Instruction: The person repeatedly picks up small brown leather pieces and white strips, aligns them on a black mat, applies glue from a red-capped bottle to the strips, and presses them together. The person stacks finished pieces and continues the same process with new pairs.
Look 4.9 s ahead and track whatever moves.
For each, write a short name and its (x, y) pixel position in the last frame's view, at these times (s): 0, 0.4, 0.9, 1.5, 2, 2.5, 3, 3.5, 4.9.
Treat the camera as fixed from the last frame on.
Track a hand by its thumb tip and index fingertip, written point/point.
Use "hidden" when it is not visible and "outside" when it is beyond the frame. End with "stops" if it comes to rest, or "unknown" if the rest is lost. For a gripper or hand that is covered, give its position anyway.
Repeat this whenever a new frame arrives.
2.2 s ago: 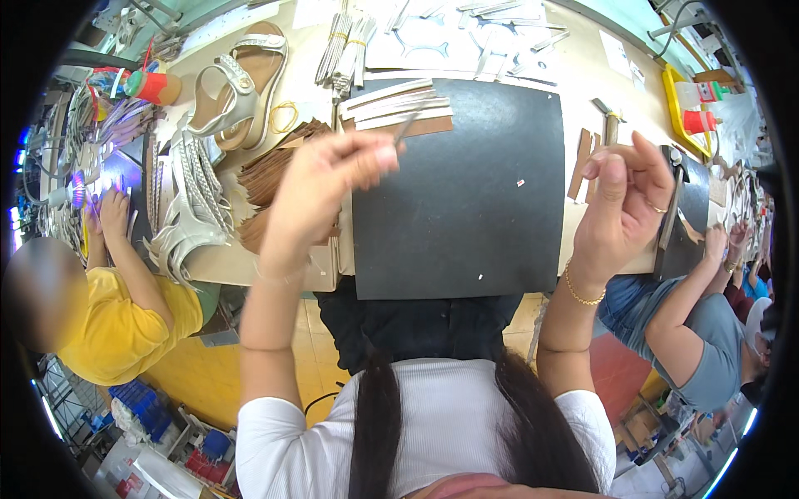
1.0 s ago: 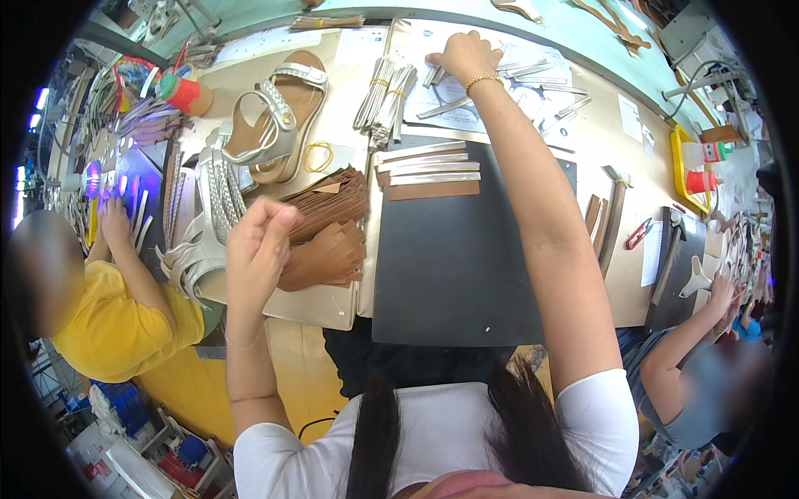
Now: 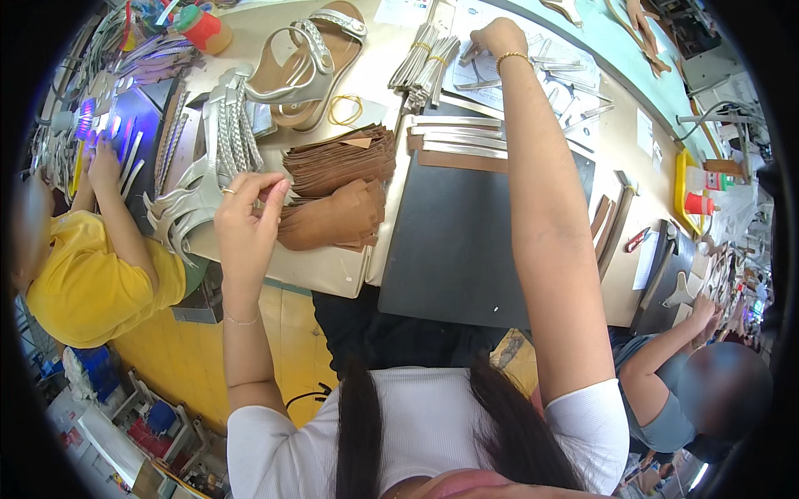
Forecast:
white metallic strip: (471, 54) (466, 38) (474, 45) (528, 157) (520, 241) (531, 259) (565, 275) (472, 275) (466, 271)
brown leather piece: hidden hidden hidden hidden (321, 208) (353, 227) (469, 263) (467, 257) (461, 256)
left hand: (284, 184)/(281, 179) (285, 189)/(284, 182) (287, 195)/(283, 187) (283, 248)/(271, 237) (289, 231)/(277, 229) (376, 255)/(361, 252) (440, 252)/(440, 236) (414, 284)/(428, 270) unknown
right hand: (471, 38)/(482, 36) (467, 25)/(470, 30) (494, 7)/(485, 3) (535, 158)/(523, 132) (512, 245)/(509, 221) (514, 261)/(512, 239) (554, 271)/(548, 259) (479, 272)/(481, 265) (473, 268)/(475, 266)

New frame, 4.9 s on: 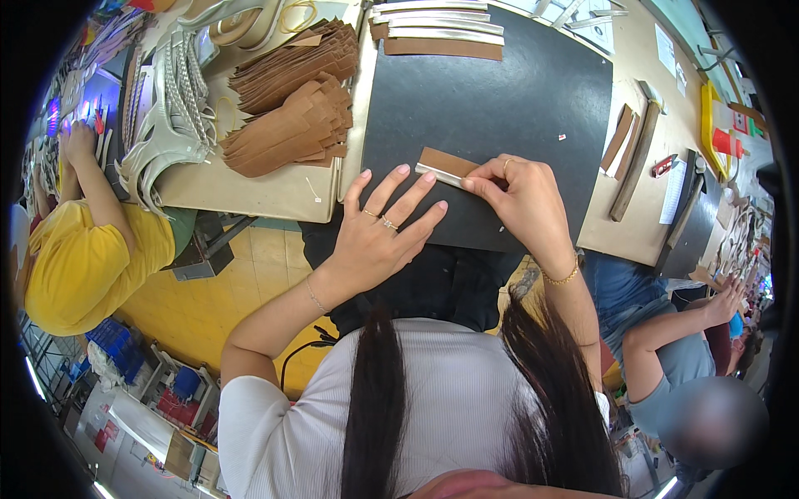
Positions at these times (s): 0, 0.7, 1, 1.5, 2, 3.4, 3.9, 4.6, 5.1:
right hand: (470, 180)/(474, 179) (468, 178)/(473, 177) (466, 176)/(473, 171) (464, 178)/(473, 175) (463, 178)/(472, 175) (497, 190)/(497, 184) (494, 191)/(504, 186) (520, 184)/(519, 178) (506, 190)/(514, 176)

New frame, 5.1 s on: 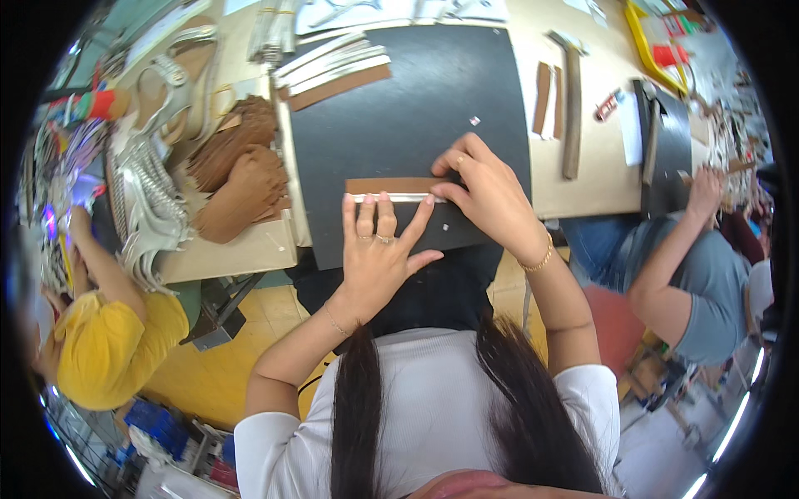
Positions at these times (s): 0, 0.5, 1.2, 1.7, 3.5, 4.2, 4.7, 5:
white metallic strip: (397, 198) (347, 139) (339, 101) stops
brown leather piece: (395, 185) (344, 128) (337, 89) stops
white metallic strip: hidden outside outside outside (418, 169) (422, 171) (473, 125) (533, 139)
brown leather piece: hidden hidden hidden hidden (241, 191) (251, 183) (330, 262) (450, 214)
left hand: (438, 253)/(434, 200) (344, 231)/(318, 201) (321, 231)/(291, 202) (315, 233)/(282, 205) (248, 216)/(235, 213) (247, 213)/(238, 212) (313, 280)/(302, 277) (445, 215)/(435, 209)
right hand: (442, 189)/(445, 174) (388, 118)/(392, 111) (450, 9)/outside outside (413, 137)/(404, 128) (450, 147)/(448, 130) (489, 142)/(481, 132) (535, 147)/(515, 127)

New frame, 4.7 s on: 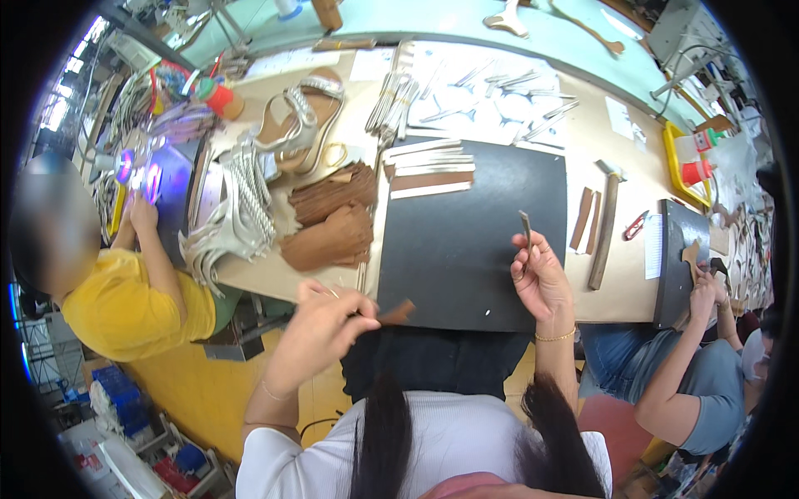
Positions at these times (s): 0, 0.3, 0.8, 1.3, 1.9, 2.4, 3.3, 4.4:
white metallic strip: (527, 233) (569, 251) (499, 275) (459, 285) stops
brown leather piece: (390, 316) (494, 302) (461, 276) stops
left hand: (375, 323)/(367, 319) (491, 301)/(484, 294) (430, 297)/(432, 278) (430, 314)/(431, 286) unknown
right hand: (536, 249)/(531, 240) (569, 256)/(557, 240) (515, 279)/(513, 277) (476, 285)/(478, 281) (474, 286)/(477, 283) (473, 288)/(475, 284) (472, 286)/(472, 283) (496, 286)/(498, 287)

